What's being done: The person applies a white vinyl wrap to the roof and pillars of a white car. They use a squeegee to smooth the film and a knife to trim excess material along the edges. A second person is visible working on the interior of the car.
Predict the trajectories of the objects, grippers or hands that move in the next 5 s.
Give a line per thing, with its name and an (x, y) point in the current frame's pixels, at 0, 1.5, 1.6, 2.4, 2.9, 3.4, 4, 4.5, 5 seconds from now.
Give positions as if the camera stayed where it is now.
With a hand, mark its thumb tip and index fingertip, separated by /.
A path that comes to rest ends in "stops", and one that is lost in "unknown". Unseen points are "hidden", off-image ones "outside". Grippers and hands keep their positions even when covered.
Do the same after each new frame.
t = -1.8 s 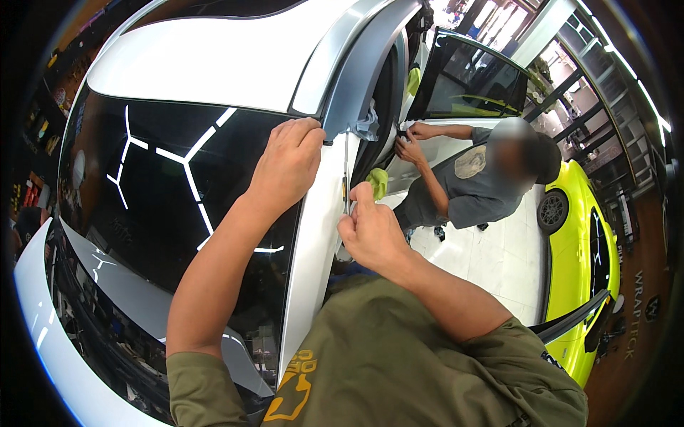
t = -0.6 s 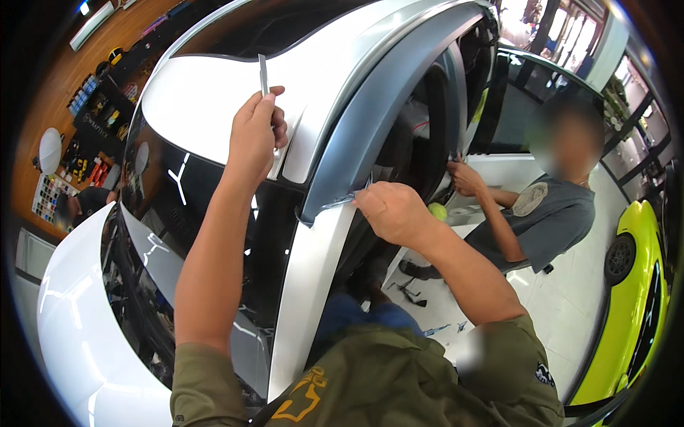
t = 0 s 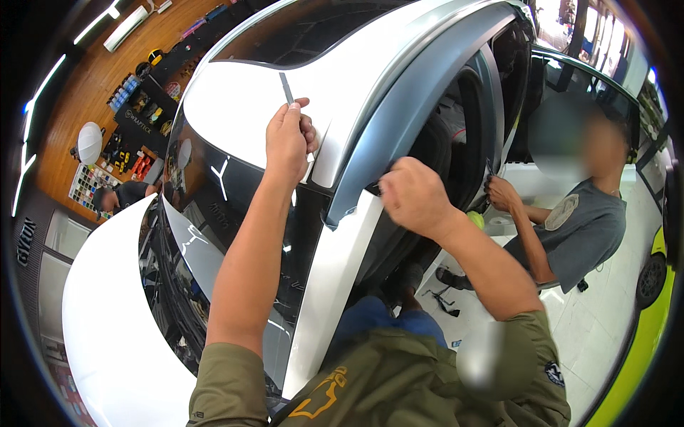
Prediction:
slim silver utility knife: (292, 109) (287, 122) (286, 124) (318, 117) (302, 81) (341, 23) (331, 31) stops
long blue-gray vinyl strip: (401, 94) (401, 94) (401, 94) (401, 94) (401, 94) (401, 94) (401, 94) (401, 94) (397, 108)
left hand: (298, 105)/(311, 103) (289, 120)/(297, 110) (291, 120)/(299, 110) (317, 121)/(329, 96) (297, 100)/(291, 76) (330, 27)/(333, 16) (323, 214)/(306, 187) (334, 219)/(327, 211) (335, 218)/(333, 211)
right hand: (377, 204)/(386, 198) (425, 123)/(414, 141) (445, 106)/(434, 124) (507, 114)/(503, 119) (492, 323)/(495, 323) (510, 347)/(516, 348) (397, 237)/(406, 242) (350, 233)/(359, 223) (345, 221)/(351, 213)

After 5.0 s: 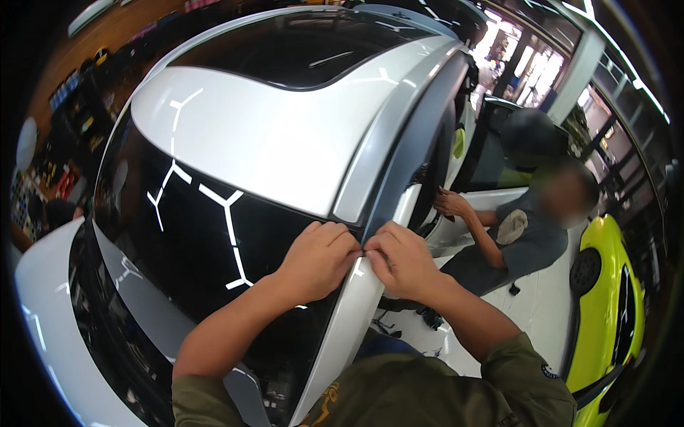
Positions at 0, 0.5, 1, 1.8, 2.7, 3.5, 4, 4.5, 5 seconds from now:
long blue-gray vinyl strip: (408, 155) (413, 166) (417, 175) (438, 137) (454, 119) (454, 93) (447, 102) (451, 93) (463, 117)
left hand: (353, 257)/(354, 250) (349, 262)/(342, 258) (365, 234)/(367, 206) (444, 77)/(425, 78) (459, 170)/(432, 159) (486, 116)/(466, 119) (487, 127)/(482, 128) (499, 108)/(499, 109) (455, 99)/(439, 85)
right hand: (367, 259)/(374, 251) (371, 263)/(383, 261) (383, 244)/(396, 215) (442, 111)/(438, 113) (452, 128)/(441, 137) (493, 128)/(466, 115) (469, 149)/(454, 139) (489, 117)/(479, 110) (485, 101)/(473, 103)

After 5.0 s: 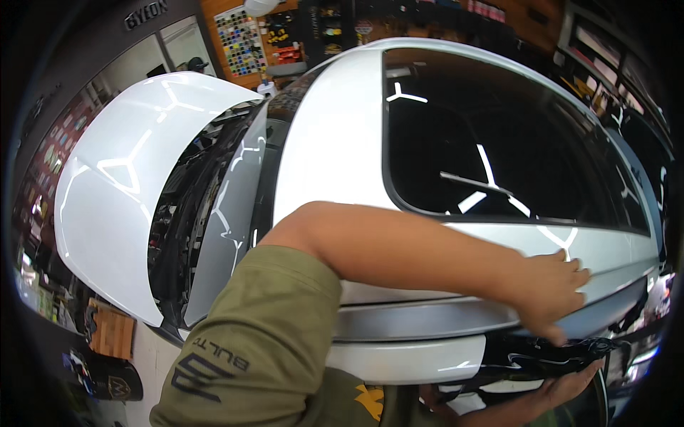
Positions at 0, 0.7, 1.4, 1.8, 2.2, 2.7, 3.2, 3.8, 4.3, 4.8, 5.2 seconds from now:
long blue-gray vinyl strip: (577, 342) (559, 335) (563, 348) (560, 330) (572, 320) hidden (603, 333) (619, 315) (623, 296) (646, 278) (646, 278)
left hand: (557, 340)/(571, 297) (506, 309)/(520, 283) (498, 367)/(506, 344) (474, 361)/(504, 327) (512, 384)/(531, 341) (623, 378)/(626, 350) unknown
right hand: (600, 360)/(593, 345) (519, 345)/(541, 331) (499, 409)/(527, 391) (502, 358)/(502, 339) (532, 355)/(527, 346) (624, 368)/(624, 346) unknown

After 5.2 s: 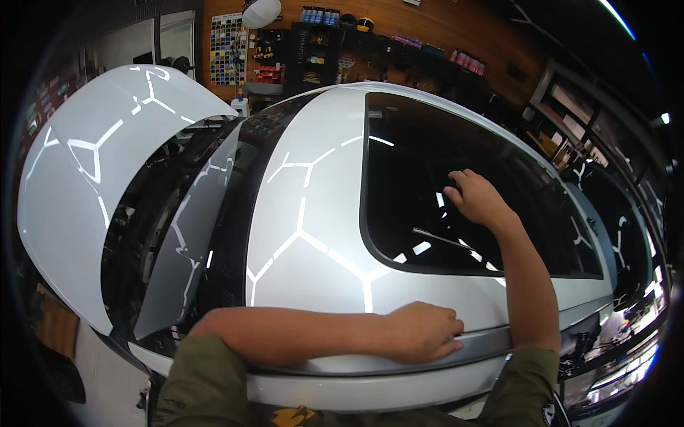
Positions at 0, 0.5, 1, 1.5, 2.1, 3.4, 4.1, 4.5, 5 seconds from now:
slim silver utility knife: (440, 238) (440, 238) (440, 238) (440, 238) (440, 238) (440, 238) (440, 238) (433, 232) (386, 175)
left hand: (459, 345)/(450, 335) (456, 312)/(446, 308) (454, 286)/(440, 287) (211, 250)/(210, 244) (151, 416)/(148, 425) (161, 415)/(157, 424) (156, 353)/(151, 360) (153, 357)/(149, 364) (154, 364)/(151, 371)
right hand: (452, 187)/(456, 177) (414, 205)/(418, 196) (434, 199)/(436, 194) (473, 186)/(470, 179) (438, 212)/(436, 203) (407, 228)/(419, 196) (483, 211)/(482, 204) (443, 240)/(446, 236) (405, 185)/(406, 192)

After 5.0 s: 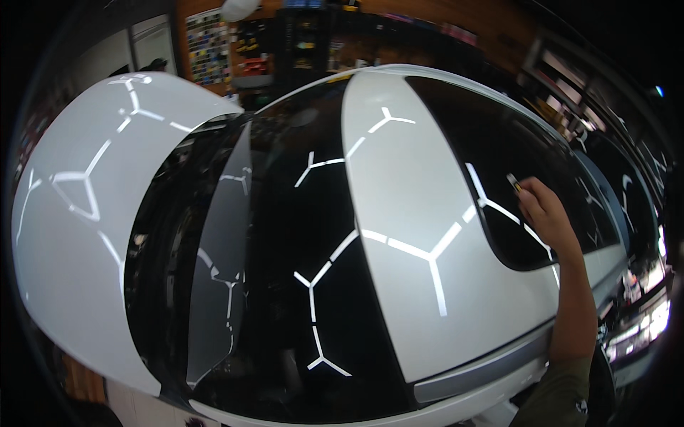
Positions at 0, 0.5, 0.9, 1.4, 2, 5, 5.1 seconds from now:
slim silver utility knife: (516, 186) (486, 209) (451, 277) (503, 182) hidden outside outside
left hand: (218, 409)/(215, 416) (210, 407)/(209, 415) (239, 364)/(236, 346) (491, 391)/(524, 360) (503, 361)/(523, 322) unknown
right hand: (526, 193)/(523, 199) (489, 221)/(485, 212) (455, 282)/(443, 271) (493, 193)/(484, 191) (602, 400)/(609, 388) outside outside

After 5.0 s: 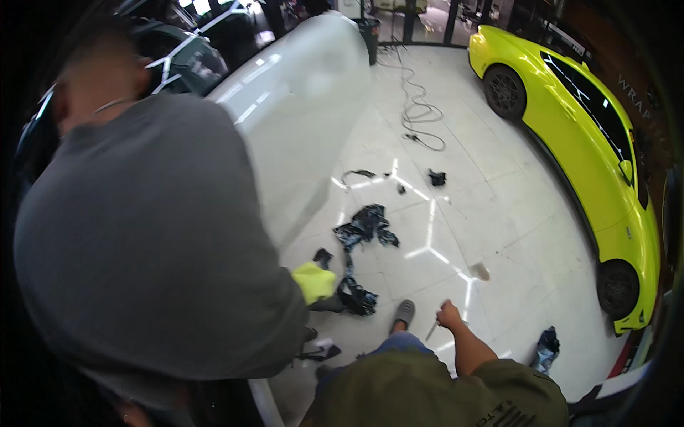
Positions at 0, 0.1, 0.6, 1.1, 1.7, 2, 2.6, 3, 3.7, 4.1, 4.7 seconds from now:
slim silver utility knife: (434, 326) (442, 307) (458, 207) (437, 115) hidden hidden hidden hidden (260, 102) (249, 121) (243, 132)
white rear car door: (283, 117) (283, 117) (283, 117) (283, 117) (283, 117) (283, 117) (283, 117) (283, 117) (266, 67) (269, 113) (287, 159)
right hand: (440, 312)/(443, 306) (448, 292)/(450, 287) (465, 208)/(465, 208) (446, 115)/(443, 115) (399, 81)/(394, 82) (385, 80)/(383, 81) (318, 70)/(313, 73) (299, 72)/(296, 78) (264, 99)/(264, 104) (250, 116)/(250, 121) (243, 125)/(244, 131)

